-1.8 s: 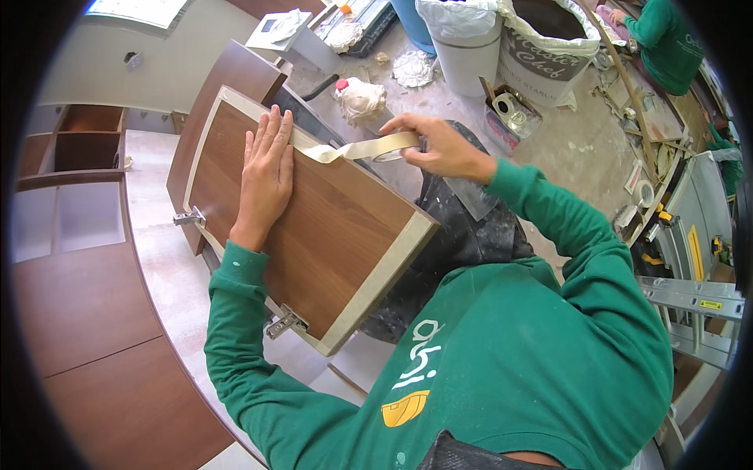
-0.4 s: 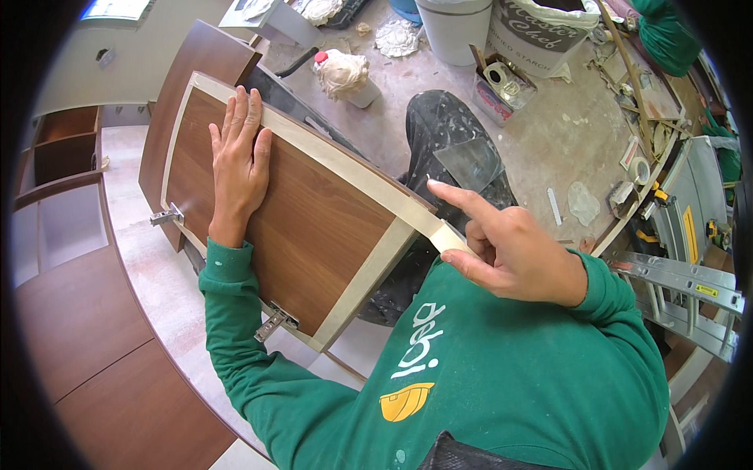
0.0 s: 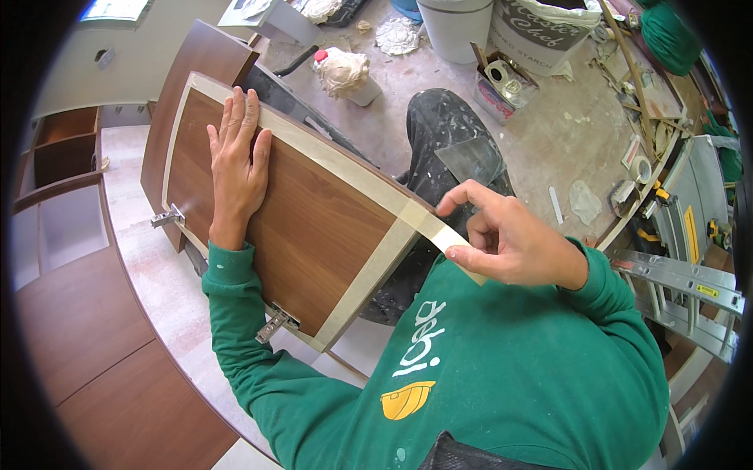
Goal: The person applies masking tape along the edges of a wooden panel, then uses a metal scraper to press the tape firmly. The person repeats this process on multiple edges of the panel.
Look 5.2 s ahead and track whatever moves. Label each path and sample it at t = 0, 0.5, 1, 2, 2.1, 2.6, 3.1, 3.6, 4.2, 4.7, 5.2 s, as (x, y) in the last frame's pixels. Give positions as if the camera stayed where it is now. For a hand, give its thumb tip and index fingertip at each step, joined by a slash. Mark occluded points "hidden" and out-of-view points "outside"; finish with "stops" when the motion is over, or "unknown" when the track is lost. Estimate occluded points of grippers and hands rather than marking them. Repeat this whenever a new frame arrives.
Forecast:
left hand: (268, 129)/(256, 91) (277, 130)/(256, 91) (274, 141)/(271, 97) unknown
right hand: (454, 255)/(449, 219) (450, 252)/(444, 222) (449, 266)/(431, 233) (425, 218)/(456, 228) (425, 218)/(454, 229) (427, 221)/(453, 229) (424, 223)/(455, 232) (423, 219)/(455, 228) stops

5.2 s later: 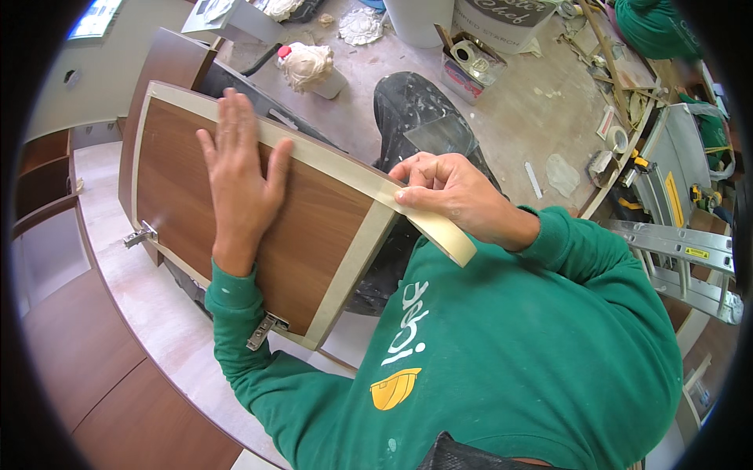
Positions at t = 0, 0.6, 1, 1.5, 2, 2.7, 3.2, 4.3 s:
masking tape roll: (445, 239) (443, 234) (443, 232) (445, 232) (446, 236) (442, 235) (415, 195) (415, 195)
flat metal scraper: (439, 139) (439, 139) (439, 139) (439, 139) (439, 139) (439, 139) (443, 142) (331, 165)
left hand: (288, 140)/(247, 93) (304, 196)/(274, 103) (189, 97)/(158, 76) (186, 93)/(156, 81) (347, 162)/(344, 98) (389, 202)/(379, 176) (391, 206)/(375, 173) (333, 174)/(316, 135)
right hand: (397, 198)/(429, 208) (397, 195)/(429, 204) (399, 196)/(428, 208) (398, 196)/(432, 207) (399, 203)/(417, 214) (412, 207)/(409, 206) (445, 151)/(456, 120) (433, 113)/(415, 96)

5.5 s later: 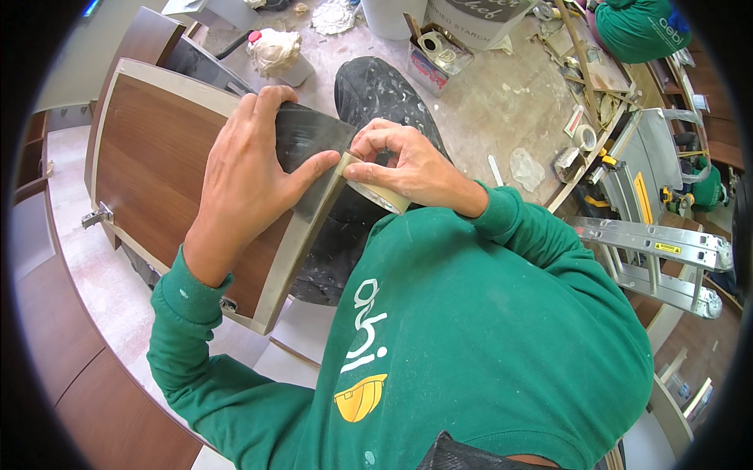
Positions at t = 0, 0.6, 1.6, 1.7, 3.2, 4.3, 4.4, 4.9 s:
masking tape roll: (379, 194) (381, 200) (385, 209) (385, 209) (384, 216) (377, 220) (371, 220) (373, 197)
left hand: (322, 155)/(288, 99) (327, 160)/(307, 106) (322, 153)/(306, 102) (322, 152)/(306, 101) (330, 157)/(315, 98) (329, 156)/(320, 100) (330, 157)/(321, 102) (329, 158)/(323, 109)
right hand: (348, 177)/(356, 168) (346, 172)/(360, 169) (352, 167)/(359, 172) (352, 167)/(359, 173) (352, 164)/(361, 169) stops

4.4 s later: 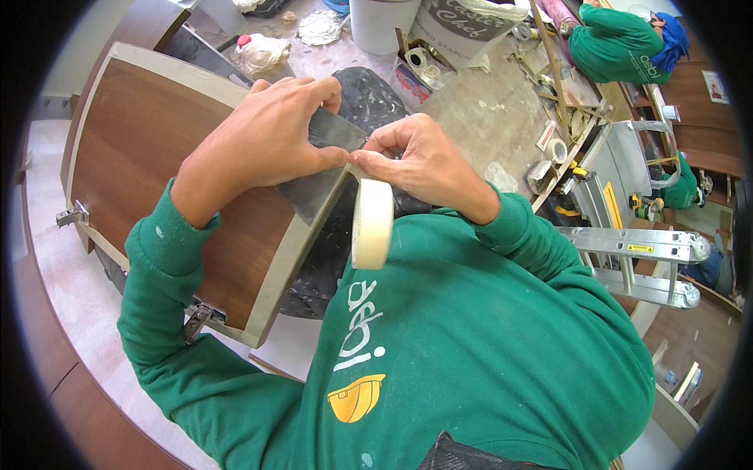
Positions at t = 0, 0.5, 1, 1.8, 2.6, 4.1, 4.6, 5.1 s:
wooden cabinet door with hinges: (192, 186) (193, 186) (191, 190) (197, 189) (199, 188) (196, 200) (196, 200) (208, 203)
masking tape roll: (372, 223) (375, 200) (374, 204) (420, 200) (392, 201) (406, 200) stops
flat metal scraper: (321, 162) (320, 163) (321, 163) (317, 161) (304, 133) (345, 41) outside (379, 87)
left hand: (333, 159)/(327, 104) (332, 160)/(327, 111) (333, 157)/(327, 110) (333, 157)/(320, 117) (326, 123)/(313, 94) (309, 69)/(314, 56) (323, 138)/(305, 89) (334, 133)/(315, 127)
right hand: (357, 158)/(366, 173) (357, 161)/(370, 164) (357, 174)/(370, 173) (403, 192)/(404, 181) (386, 211)/(366, 174) outside outside (392, 121)/(350, 97)

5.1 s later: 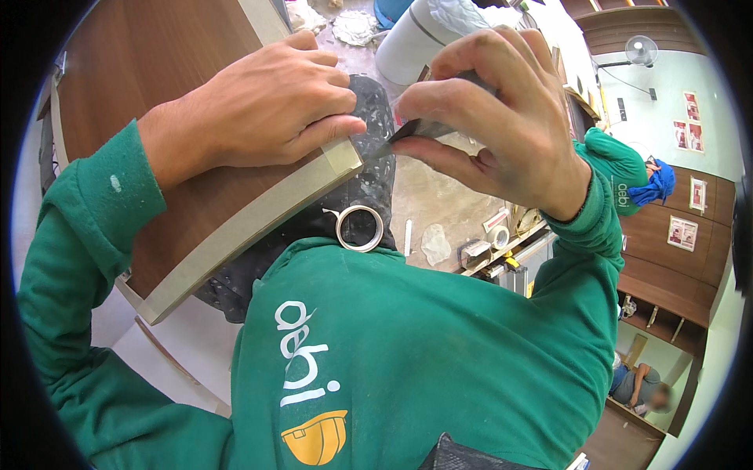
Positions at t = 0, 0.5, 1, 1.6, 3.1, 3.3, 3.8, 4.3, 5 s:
wooden cabinet door with hinges: (182, 129) (193, 117) (194, 121) (194, 118) (192, 118) (192, 115) (193, 114) (190, 118) (182, 117)
flat metal scraper: (433, 115) (389, 116) (380, 118) (390, 119) (396, 117) (409, 125) (417, 191) (401, 200) (469, 179)
left hand: (345, 131)/(327, 114) (340, 113)/(349, 110) (339, 112)/(351, 111) (334, 112)/(341, 110) (342, 109)/(331, 110) (362, 120)/(325, 116) (368, 121)/(324, 118) (367, 120)/(328, 119) (351, 166)/(325, 117)
right hand: (418, 152)/(408, 107) (408, 129)/(381, 115) (398, 131)/(368, 116) (402, 130)/(391, 122) (410, 125)/(401, 116) (423, 145)/(421, 114) (384, 175)/(390, 172) (379, 166)/(386, 164) (437, 142)/(447, 143)

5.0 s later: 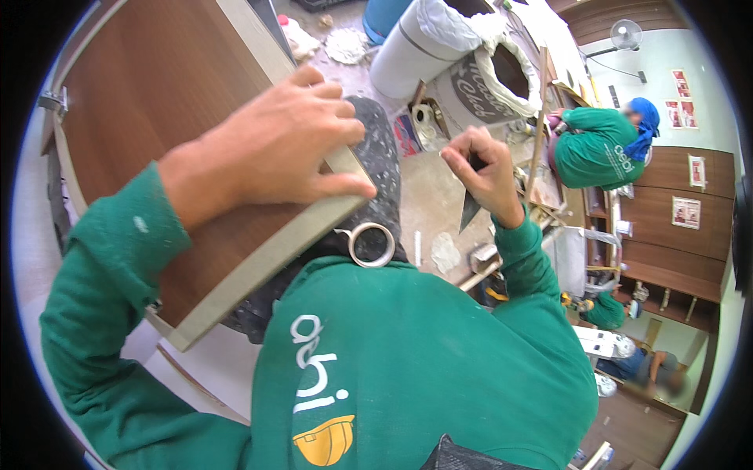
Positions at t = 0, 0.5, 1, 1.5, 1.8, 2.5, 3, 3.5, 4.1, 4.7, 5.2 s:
wooden cabinet door with hinges: (194, 153) (173, 131) (173, 131) (173, 131) (171, 132) (163, 52) outside (465, 53) (453, 15) (438, 11) (483, 8)
flat metal scraper: (473, 194) (424, 239) (411, 234) (399, 229) stops
left hand: (365, 191)/(335, 147) (348, 174)/(357, 92) unknown
right hand: (440, 158)/(449, 158) (409, 214)/(415, 217) (385, 219)/(390, 218) (402, 117)/(397, 123) (334, 6)/(308, 16) outside unknown

